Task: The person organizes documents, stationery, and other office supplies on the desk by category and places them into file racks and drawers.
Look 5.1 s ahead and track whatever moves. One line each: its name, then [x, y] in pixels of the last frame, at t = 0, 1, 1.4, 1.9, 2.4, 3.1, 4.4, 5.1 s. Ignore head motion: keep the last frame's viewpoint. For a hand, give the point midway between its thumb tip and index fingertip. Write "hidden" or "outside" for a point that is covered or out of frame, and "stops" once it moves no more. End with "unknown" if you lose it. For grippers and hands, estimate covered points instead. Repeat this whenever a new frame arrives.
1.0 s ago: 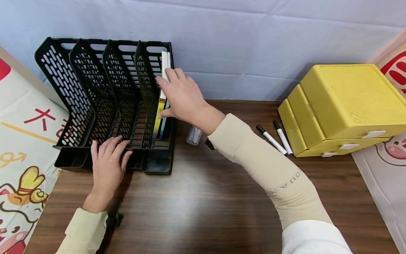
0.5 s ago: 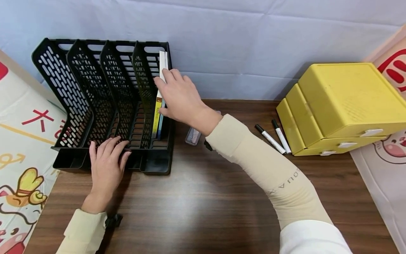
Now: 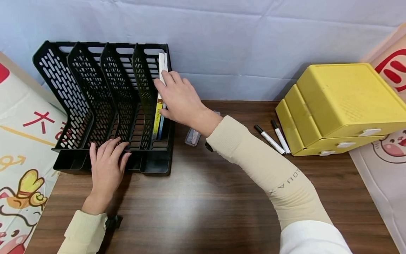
right hand: [163, 96] [162, 95] [164, 95] [178, 100] [204, 112] [265, 124] [382, 127] [373, 130]

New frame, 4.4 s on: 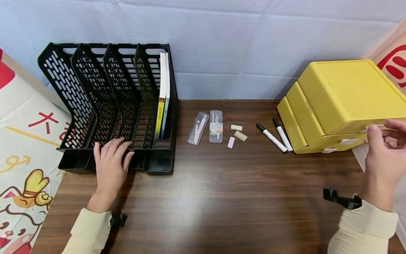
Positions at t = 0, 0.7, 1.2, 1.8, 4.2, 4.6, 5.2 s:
yellow drawer with white handle: [368, 126] [369, 126] [370, 126] [371, 126] [375, 144] stops
right hand: [384, 124] [375, 127] [376, 127] [377, 127] [392, 169] [392, 174] [405, 164]

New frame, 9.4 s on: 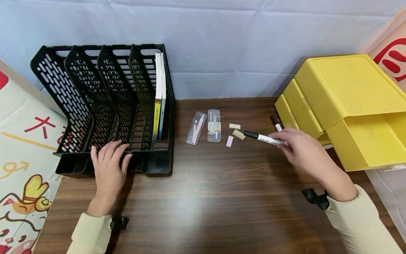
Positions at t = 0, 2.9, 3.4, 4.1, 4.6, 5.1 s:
white marker with black cap: [266, 139] hidden [384, 162] stops

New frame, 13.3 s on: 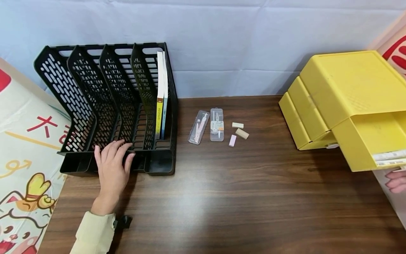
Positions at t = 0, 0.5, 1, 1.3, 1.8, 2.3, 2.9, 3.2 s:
yellow drawer with white handle: [381, 140] [381, 138] [381, 137] [379, 133] [374, 127] [370, 123] stops

